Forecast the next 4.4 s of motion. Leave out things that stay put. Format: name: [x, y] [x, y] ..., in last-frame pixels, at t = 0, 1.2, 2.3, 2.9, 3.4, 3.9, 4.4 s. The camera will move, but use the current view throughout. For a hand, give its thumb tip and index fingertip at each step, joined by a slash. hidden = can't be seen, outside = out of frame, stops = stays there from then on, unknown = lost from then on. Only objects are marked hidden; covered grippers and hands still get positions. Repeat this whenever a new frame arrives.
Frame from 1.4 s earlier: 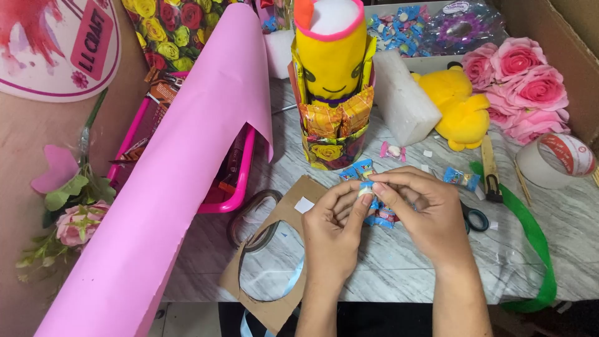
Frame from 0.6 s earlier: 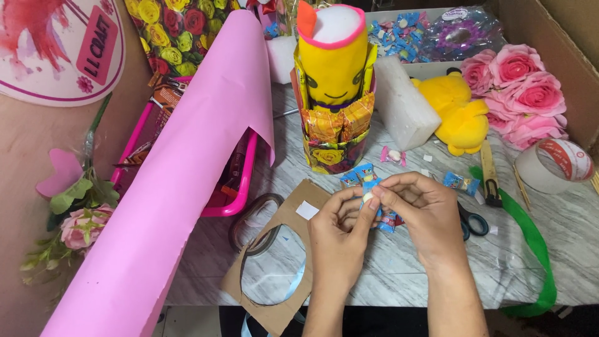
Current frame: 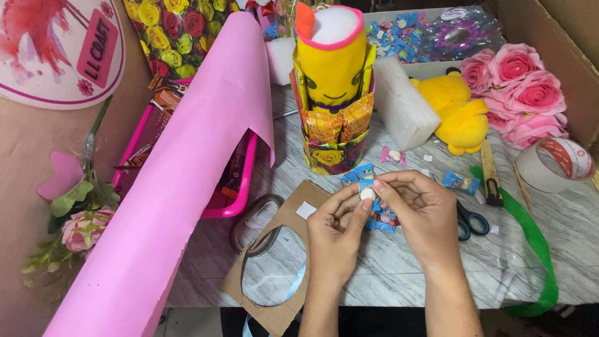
blue-wrapped candy: [367, 190] [357, 188] [354, 188] [354, 189] [367, 192] [381, 189] [395, 198]
left hand: [368, 204]/[362, 183] [359, 195]/[353, 179] [353, 196]/[349, 182] [347, 194]/[345, 183] [358, 197]/[358, 180] [373, 193]/[368, 180] [385, 202]/[384, 187]
right hand: [376, 186]/[377, 181] [364, 194]/[361, 183] [363, 197]/[360, 190] [394, 190]/[392, 190] [413, 180]/[413, 178] [395, 195]/[394, 189] [403, 196]/[400, 172]

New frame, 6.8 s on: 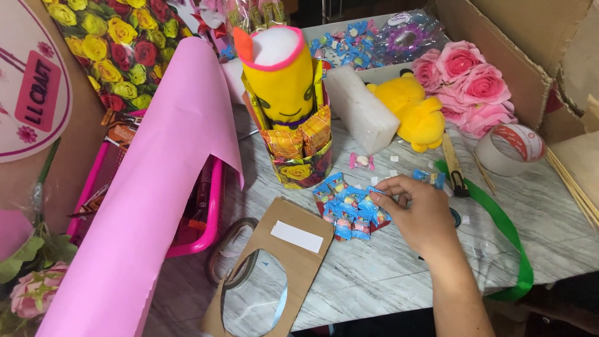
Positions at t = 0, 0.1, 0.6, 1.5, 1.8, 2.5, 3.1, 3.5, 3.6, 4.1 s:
blue-wrapped candy: [375, 195] [374, 194] [371, 198] [362, 204] [362, 204] [367, 204] [378, 199] stops
left hand: [459, 312]/[457, 316] [433, 295]/[432, 300] [387, 245]/[364, 207] [385, 247]/[367, 212] [384, 247]/[367, 213] [386, 248]/[364, 214] stops
right hand: [372, 195]/[376, 191] [371, 195]/[375, 192] [368, 198]/[373, 193] [365, 198]/[365, 199] [366, 201]/[364, 195] [372, 197]/[365, 193] [388, 186]/[382, 187] [380, 193]/[376, 195] [381, 195]/[375, 197] [373, 201]/[379, 195]

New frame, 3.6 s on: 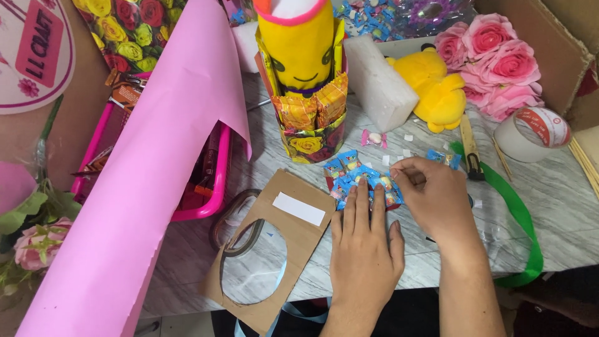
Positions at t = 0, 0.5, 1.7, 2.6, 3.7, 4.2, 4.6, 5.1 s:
red card covered with blue-wrapped candies: [358, 180] [359, 180] [366, 185] [341, 166] [321, 186] stops
blue-wrapped candy: [386, 182] [388, 179] [393, 186] [382, 141] [362, 164] [357, 163] stops
brown cardboard piece with round hole: [268, 243] [268, 243] [268, 243] [291, 250] [288, 240] stops
left hand: [396, 225]/[380, 184] [396, 224]/[376, 184] [360, 191]/[341, 177] [343, 174]/[324, 158] [326, 187]/[324, 179] [326, 185]/[316, 172] [315, 182]/[312, 166] [311, 183]/[309, 171]
right hand: [394, 171]/[387, 173] [385, 177]/[392, 172] [383, 190]/[395, 179] [364, 135]/[367, 122] [348, 157]/[348, 150] [340, 165]/[337, 142] [333, 172]/[335, 144] [322, 183]/[332, 144]

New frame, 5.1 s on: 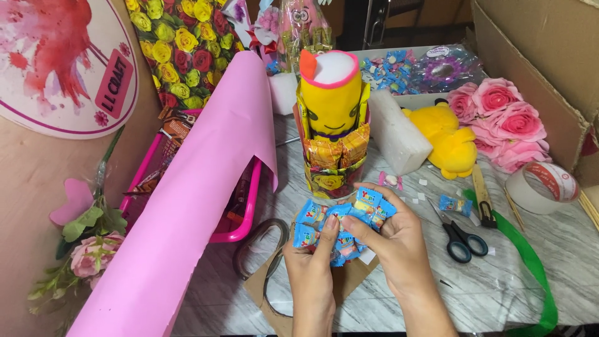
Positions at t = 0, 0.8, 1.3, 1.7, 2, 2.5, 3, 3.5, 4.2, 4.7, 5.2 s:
red card covered with blue-wrapped candies: [341, 226] [357, 222] [359, 222] [365, 219] [366, 218] [363, 217] [361, 218] [356, 217] [354, 219] [354, 233] [348, 235]
blue-wrapped candy: [373, 206] [392, 202] [393, 203] [402, 201] [402, 201] [397, 202] [395, 200] [393, 201] [389, 204] [358, 209] [350, 217]
left hand: [334, 219]/[332, 208] [329, 224]/[325, 202] [332, 225]/[319, 208] [332, 225]/[314, 216] [333, 224]/[320, 216] [332, 222]/[323, 213] [332, 221]/[321, 214] [332, 222]/[318, 209] [337, 226]/[318, 207] [352, 225]/[346, 205] [350, 227]/[339, 209]
right hand: [345, 219]/[355, 186] [363, 211]/[381, 179] [365, 212]/[381, 178] [374, 209]/[392, 177] [373, 209]/[392, 178] [368, 209]/[387, 178] [377, 200]/[386, 181] [372, 206]/[386, 180] [375, 202]/[378, 183] [367, 213]/[355, 190] [360, 228]/[349, 192]

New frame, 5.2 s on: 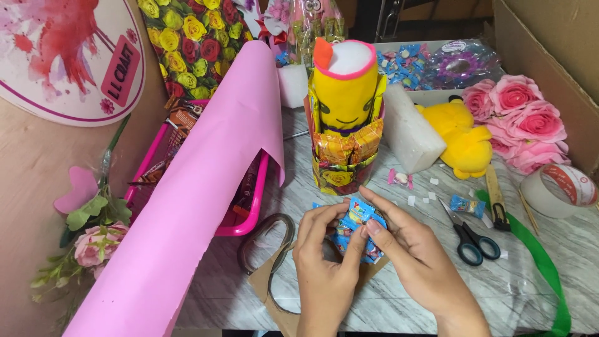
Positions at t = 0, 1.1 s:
red card covered with blue-wrapped candies: [358, 232] [355, 217]
blue-wrapped candy: [360, 214] [384, 195]
left hand: [361, 225]/[349, 205] [330, 217]/[320, 200]
right hand: [370, 226]/[358, 188] [390, 202]/[377, 177]

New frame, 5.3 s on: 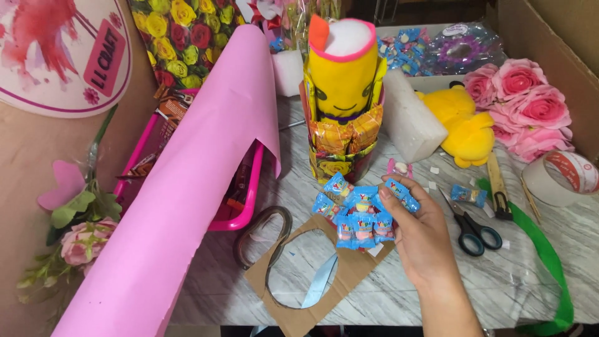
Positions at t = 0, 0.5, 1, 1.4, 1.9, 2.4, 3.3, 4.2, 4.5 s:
red card covered with blue-wrapped candies: [363, 213] [368, 222] [374, 221] [369, 219] [409, 203] [413, 191] stops
blue-wrapped candy: [402, 196] [403, 197] [405, 198] [406, 197] [448, 187] hidden hidden hidden hidden
blue-wrapped candy: [326, 207] [331, 227] [335, 224] [329, 214] [331, 213] [360, 231] [351, 214] [344, 222] [341, 218]
right hand: [386, 192]/[386, 179] [388, 193]/[383, 180] [389, 199]/[386, 183] [389, 195]/[387, 180] [429, 181]/[434, 172] [377, 227]/[368, 204] [366, 220]/[366, 199] [360, 229]/[357, 226] [356, 223]/[353, 218]

